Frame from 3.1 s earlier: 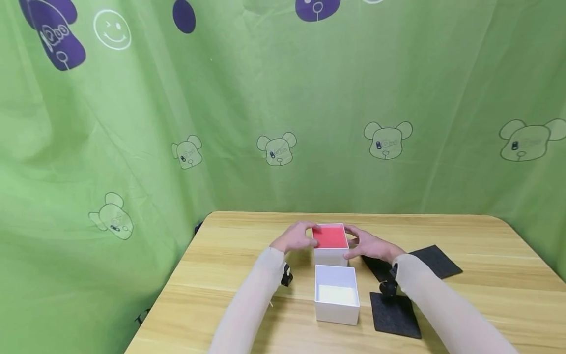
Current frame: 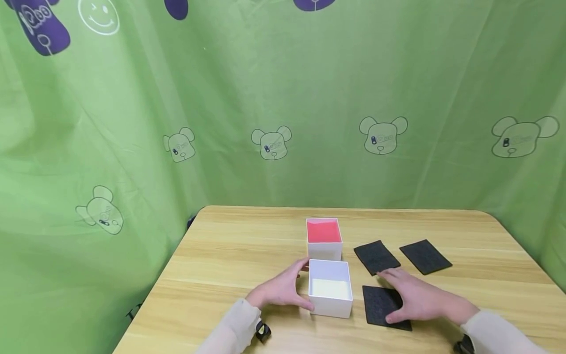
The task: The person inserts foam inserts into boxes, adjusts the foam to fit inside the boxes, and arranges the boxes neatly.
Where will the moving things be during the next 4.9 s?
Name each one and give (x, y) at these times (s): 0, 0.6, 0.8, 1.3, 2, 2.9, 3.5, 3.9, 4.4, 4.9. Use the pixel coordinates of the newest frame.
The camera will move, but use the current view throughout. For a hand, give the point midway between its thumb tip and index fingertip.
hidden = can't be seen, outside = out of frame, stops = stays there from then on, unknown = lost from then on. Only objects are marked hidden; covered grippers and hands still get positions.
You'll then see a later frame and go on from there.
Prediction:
black foam sheet: (386, 308) (386, 307) (385, 307) (384, 305) (384, 306) (389, 278) (368, 272) (350, 272) (335, 272) (330, 275)
right hand: (392, 291) (393, 302) (393, 303) (393, 302) (395, 301) (397, 276) (378, 271) (361, 270) (346, 271) (342, 274)

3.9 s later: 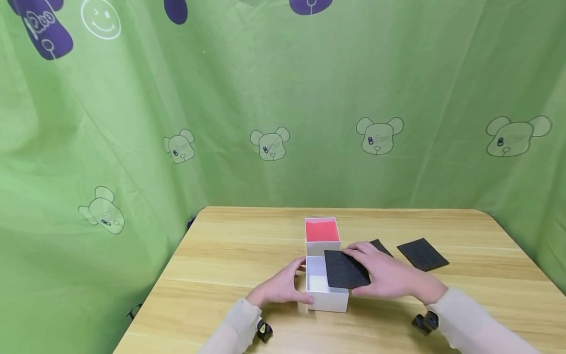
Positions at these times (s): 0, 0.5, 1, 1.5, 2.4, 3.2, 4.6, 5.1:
black foam sheet: (348, 269) (332, 270) (328, 273) stops
right hand: (358, 267) (343, 269) (340, 272) (339, 272) (346, 272) (353, 275) (337, 275) (334, 276)

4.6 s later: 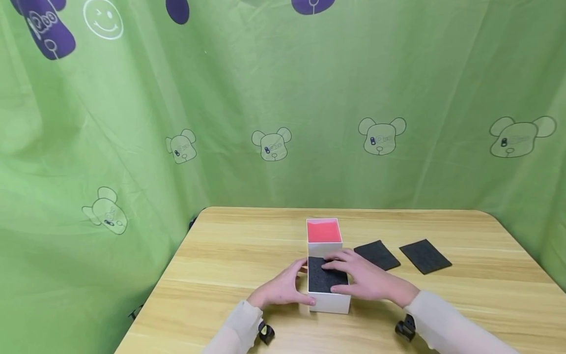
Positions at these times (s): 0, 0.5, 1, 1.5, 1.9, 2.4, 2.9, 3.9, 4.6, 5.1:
right hand: (339, 276) (336, 277) (335, 277) (332, 280) (334, 280) (344, 278) (367, 258) (383, 257) stops

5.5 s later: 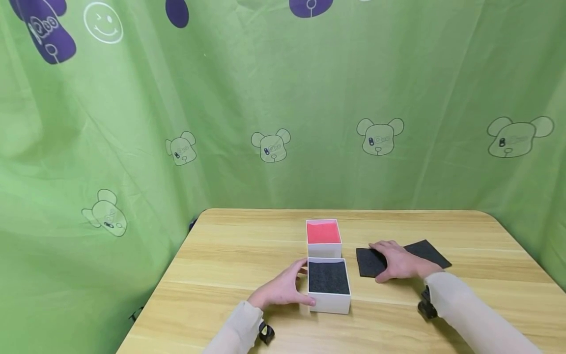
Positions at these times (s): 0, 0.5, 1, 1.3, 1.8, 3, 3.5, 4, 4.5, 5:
black foam sheet: (378, 262) (378, 264) (378, 266) (378, 265) (378, 258) (359, 261) (344, 268) (336, 271) (331, 274) (329, 275)
right hand: (383, 260) (384, 261) (385, 265) (385, 264) (387, 256) (370, 258) (355, 263) (347, 267) (342, 270) (338, 272)

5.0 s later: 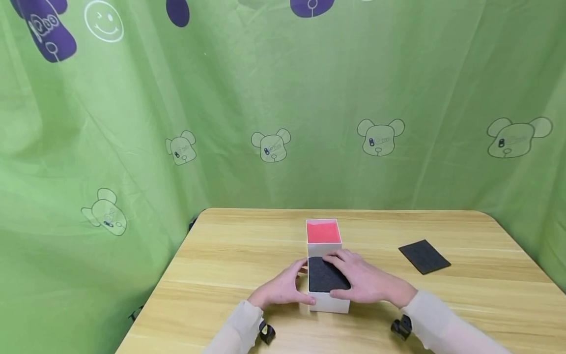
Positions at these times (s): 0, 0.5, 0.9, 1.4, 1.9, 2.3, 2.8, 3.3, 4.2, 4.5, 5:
right hand: (338, 272) (340, 272) (339, 272) (338, 274) (341, 274) (348, 274) (351, 274) (353, 275) (355, 282) (355, 282) (371, 261)

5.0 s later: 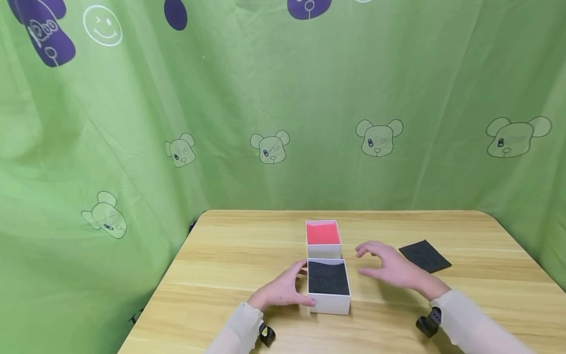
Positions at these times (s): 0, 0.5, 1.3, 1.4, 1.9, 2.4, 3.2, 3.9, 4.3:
right hand: (370, 262) (399, 246) (420, 250) (421, 251) (422, 251) (423, 252) (424, 254) stops

